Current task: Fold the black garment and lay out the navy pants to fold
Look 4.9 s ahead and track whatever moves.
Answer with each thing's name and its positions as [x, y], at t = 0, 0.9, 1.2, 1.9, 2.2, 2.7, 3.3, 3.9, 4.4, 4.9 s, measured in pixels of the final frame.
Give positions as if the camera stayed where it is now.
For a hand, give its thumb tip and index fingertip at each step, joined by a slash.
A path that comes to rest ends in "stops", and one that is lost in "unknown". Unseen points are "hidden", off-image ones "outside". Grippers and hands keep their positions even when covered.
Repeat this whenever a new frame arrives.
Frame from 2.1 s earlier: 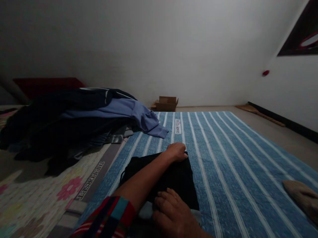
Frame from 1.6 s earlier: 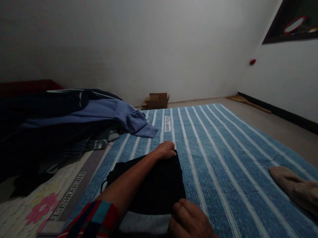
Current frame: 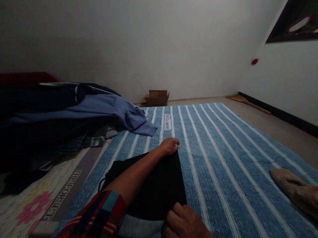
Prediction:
black garment with grey stripe: [153, 188] [138, 186] [135, 187] [137, 185] [136, 185] [136, 186] [134, 186] [138, 184] [144, 183] [145, 183]
left hand: [179, 147]/[179, 147] [135, 172]/[135, 169] [148, 161]/[142, 163] [151, 154]/[154, 156] [152, 154]/[155, 156] [137, 168]/[135, 166] [135, 164]/[137, 163] [135, 199]/[141, 181] [144, 211]/[150, 187] [143, 219]/[151, 192]
right hand: [162, 227]/[169, 232] [134, 213]/[134, 199] [130, 219]/[130, 196] [129, 221]/[128, 197] [128, 224]/[127, 197] [128, 225]/[126, 196] [126, 227]/[119, 201] [130, 222]/[125, 204] [168, 154]/[168, 156] [168, 151]/[169, 154]

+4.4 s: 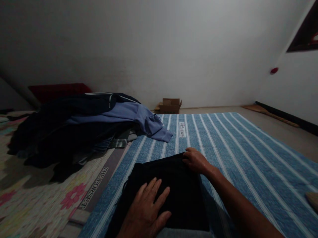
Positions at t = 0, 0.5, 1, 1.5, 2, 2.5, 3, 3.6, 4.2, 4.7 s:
black garment with grey stripe: [164, 185] [164, 185] [163, 186] [160, 183] [160, 183] [164, 184] [162, 181] [162, 179] [158, 179] [159, 181]
left hand: [164, 212]/[170, 189] [163, 221]/[172, 195] [164, 229]/[172, 195] [164, 228]/[171, 197] [154, 219]/[165, 203] [172, 179]/[172, 171] [180, 170]/[181, 163] [176, 169]/[180, 165] [176, 171]/[179, 166] [180, 176]/[181, 167]
right hand: [185, 159]/[186, 161] [184, 157]/[186, 160] [185, 156]/[187, 160] [160, 189]/[160, 176] [157, 193]/[161, 176] [139, 229]/[146, 185] [135, 234]/[147, 187] [147, 216]/[149, 197] [168, 192]/[167, 191] [186, 158]/[188, 159]

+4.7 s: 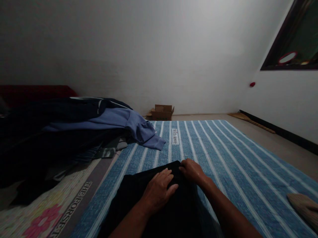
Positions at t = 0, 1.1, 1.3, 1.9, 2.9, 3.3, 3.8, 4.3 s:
left hand: [174, 187]/[175, 177] [174, 187]/[174, 184] [175, 188]/[174, 185] [175, 189]/[174, 185] [175, 195]/[169, 180] [177, 200]/[170, 179] [171, 196]/[171, 180] [169, 194]/[168, 179]
right hand: [180, 167]/[182, 169] [182, 163]/[182, 167] [172, 166]/[173, 169] [162, 172]/[166, 171] [160, 171]/[167, 169] [161, 168]/[169, 167] [161, 190]/[163, 186] outside/[160, 203]

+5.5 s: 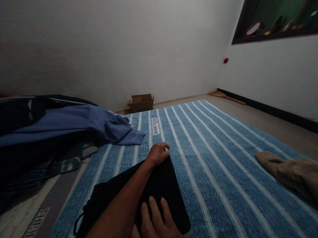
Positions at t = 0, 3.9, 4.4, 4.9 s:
black garment with grey stripe: [142, 195] [149, 187] [152, 185] [151, 185]
left hand: [168, 153]/[170, 151] [171, 150]/[170, 151] [173, 148]/[170, 149] [173, 148]/[171, 149]

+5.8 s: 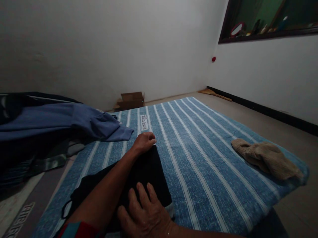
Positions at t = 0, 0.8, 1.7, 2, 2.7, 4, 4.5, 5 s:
black garment with grey stripe: [129, 182] [124, 193] [116, 209] [122, 206] [121, 204] [142, 176] [141, 177] [147, 176]
left hand: [156, 141]/[156, 141] [117, 198]/[118, 180] [72, 223]/[69, 211] [73, 232]/[73, 229] [74, 235]/[82, 215] [114, 197]/[112, 191] [110, 199]/[114, 194] [100, 204]/[104, 203]
right hand: outside/[119, 206] outside/[117, 217] [154, 201]/[156, 178] [161, 182]/[166, 174] [153, 199]/[155, 186] [169, 167]/[172, 168] [163, 174]/[166, 160] [135, 210]/[128, 183]

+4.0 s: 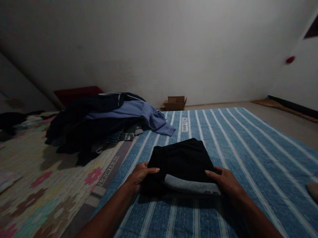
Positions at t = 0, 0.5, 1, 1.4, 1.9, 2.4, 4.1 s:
left hand: [161, 170]/[159, 166] [158, 170]/[159, 169] [151, 171]/[153, 171] [152, 174]/[152, 172] [159, 175]/[158, 171] [159, 158]/[158, 162] [153, 154]/[154, 161]
right hand: [206, 169]/[207, 171] [200, 172]/[204, 161] [171, 189]/[169, 166] [171, 178]/[169, 168] [171, 174]/[169, 168] [172, 174]/[170, 167] [161, 190]/[164, 167]

